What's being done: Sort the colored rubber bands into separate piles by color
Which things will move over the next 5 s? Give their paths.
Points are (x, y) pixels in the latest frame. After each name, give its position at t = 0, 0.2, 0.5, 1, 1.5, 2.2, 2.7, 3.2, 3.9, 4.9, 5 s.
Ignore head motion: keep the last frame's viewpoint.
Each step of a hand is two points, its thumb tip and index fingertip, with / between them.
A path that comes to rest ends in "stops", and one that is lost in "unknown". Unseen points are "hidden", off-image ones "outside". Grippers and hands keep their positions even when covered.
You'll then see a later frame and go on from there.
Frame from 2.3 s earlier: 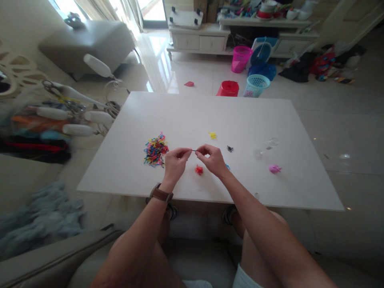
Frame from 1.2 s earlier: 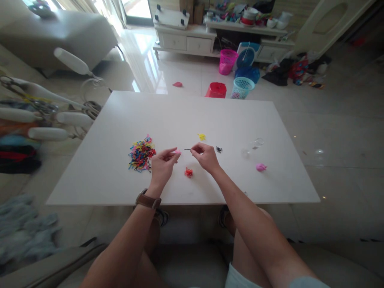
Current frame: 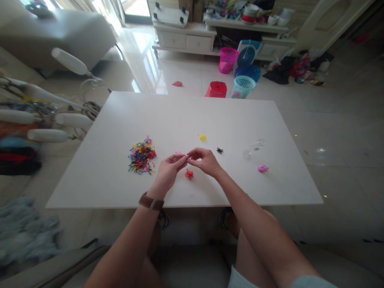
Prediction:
red rubber band: (188, 158) (189, 159) (191, 162) (189, 171) hidden hidden hidden hidden hidden hidden hidden
left hand: (187, 157)/(185, 157) (189, 157)/(186, 158) (187, 160)/(185, 158) (180, 162)/(182, 161) (177, 176)/(181, 174) (181, 179)/(182, 181) (184, 172)/(184, 174) (170, 167)/(171, 168) (145, 162)/(146, 160) (141, 161)/(143, 154) (141, 161)/(142, 154)
right hand: (187, 161)/(187, 159) (189, 159)/(188, 160) (192, 161)/(192, 163) (191, 172)/(189, 173) (194, 176)/(192, 176) (196, 172)/(194, 174) (225, 150)/(224, 150) (220, 148)/(219, 148) (215, 148)/(214, 149) (213, 149)/(212, 151) (212, 149)/(211, 151)

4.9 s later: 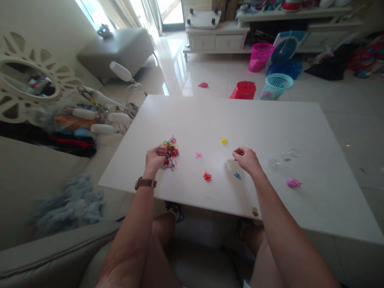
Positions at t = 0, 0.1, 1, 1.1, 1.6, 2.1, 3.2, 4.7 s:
left hand: (166, 158)/(167, 151) (166, 157)/(167, 151) (201, 161)/(197, 156) (203, 161)/(199, 157) (203, 161)/(200, 158) (206, 162)/(206, 163) (205, 163)/(204, 163) (211, 165)/(208, 166)
right hand: (234, 153)/(233, 155) (234, 154)/(232, 155) (203, 167)/(204, 165) (204, 166)/(204, 166) (208, 162)/(207, 164) stops

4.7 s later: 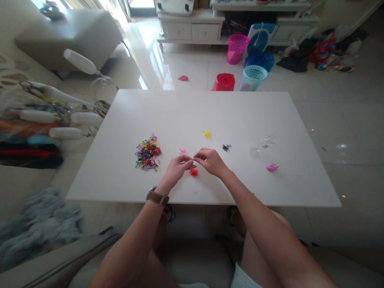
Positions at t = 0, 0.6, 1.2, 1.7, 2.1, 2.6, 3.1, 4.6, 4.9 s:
blue rubber band: (194, 159) (202, 156) (223, 165) hidden hidden hidden hidden hidden hidden
left hand: (196, 160)/(193, 162) (198, 162)/(197, 164) (197, 158)/(198, 157) (188, 160)/(190, 159) (143, 164)/(143, 161) (144, 163)/(143, 163) (144, 158)/(141, 159) (187, 159)/(185, 158) (194, 158)/(192, 158)
right hand: (194, 159)/(194, 161) (207, 152)/(207, 155) (227, 164)/(225, 165) (225, 160)/(224, 158) (218, 159)/(217, 157) (211, 159)/(211, 157) (211, 157)/(211, 158) (193, 158)/(194, 158) (193, 156)/(193, 158)

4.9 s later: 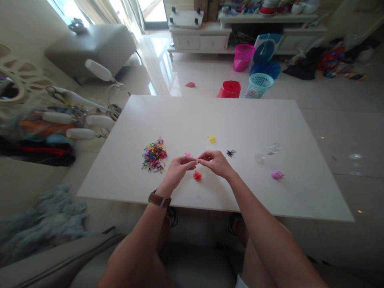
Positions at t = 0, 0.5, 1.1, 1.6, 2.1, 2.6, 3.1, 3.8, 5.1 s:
yellow rubber band: (197, 161) (199, 160) (198, 159) (199, 160) (215, 149) (212, 140) hidden hidden hidden
red rubber band: hidden (192, 163) hidden hidden (185, 162) (187, 159) (197, 162) (203, 163) hidden
left hand: (198, 162)/(197, 162) (192, 161)/(191, 160) (195, 162)/(197, 161) (194, 160)/(196, 162) (184, 162)/(186, 161) (186, 158)/(186, 157) (195, 159)/(195, 158) (196, 156)/(197, 157) (159, 160)/(159, 156)
right hand: (198, 160)/(197, 162) (200, 159)/(200, 162) (200, 160)/(200, 163) (201, 158)/(202, 161) (217, 150)/(217, 151) (212, 140)/(213, 141) (197, 162)/(198, 162) (203, 164)/(202, 161) (226, 154)/(223, 150)

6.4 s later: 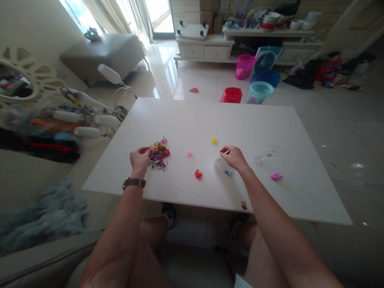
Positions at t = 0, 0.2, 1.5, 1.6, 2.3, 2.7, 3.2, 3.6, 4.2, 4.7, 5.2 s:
left hand: (152, 150)/(152, 149) (153, 149)/(152, 148) (194, 161)/(193, 161) (193, 165)/(195, 166) (196, 169)/(200, 170) (200, 177)/(201, 176) (201, 178)/(202, 171) (157, 163)/(158, 160) (155, 167)/(158, 165) (155, 161)/(156, 160) (155, 161)/(155, 157)
right hand: (222, 154)/(220, 154) (221, 154)/(219, 155) (203, 168)/(201, 169) (203, 173)/(200, 176) (208, 170)/(204, 172) (208, 171)/(205, 171) stops

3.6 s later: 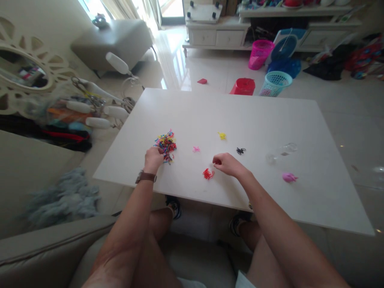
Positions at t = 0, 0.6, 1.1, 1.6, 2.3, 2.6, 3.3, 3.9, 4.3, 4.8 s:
blue rubber band: hidden hidden hidden hidden hidden (199, 159) (236, 162) (234, 168) hidden hidden
blue rubber band: hidden hidden hidden hidden hidden hidden (204, 158) (207, 160) (212, 160) (231, 154)
left hand: (163, 156)/(165, 153) (162, 160)/(164, 158) (162, 154)/(162, 153) (161, 154)/(161, 150) (177, 152)/(173, 148) (198, 159)/(196, 154) (205, 160)/(202, 156) (208, 162)/(205, 157) (212, 162)/(208, 159) (211, 160)/(205, 156)
right hand: (216, 165)/(214, 166) (216, 164)/(214, 166) (217, 164)/(214, 166) (216, 164)/(214, 167) (213, 163)/(212, 165) (201, 162)/(199, 158) (238, 161)/(236, 162) (237, 167)/(234, 169) (215, 160)/(214, 158) (230, 156)/(228, 155)

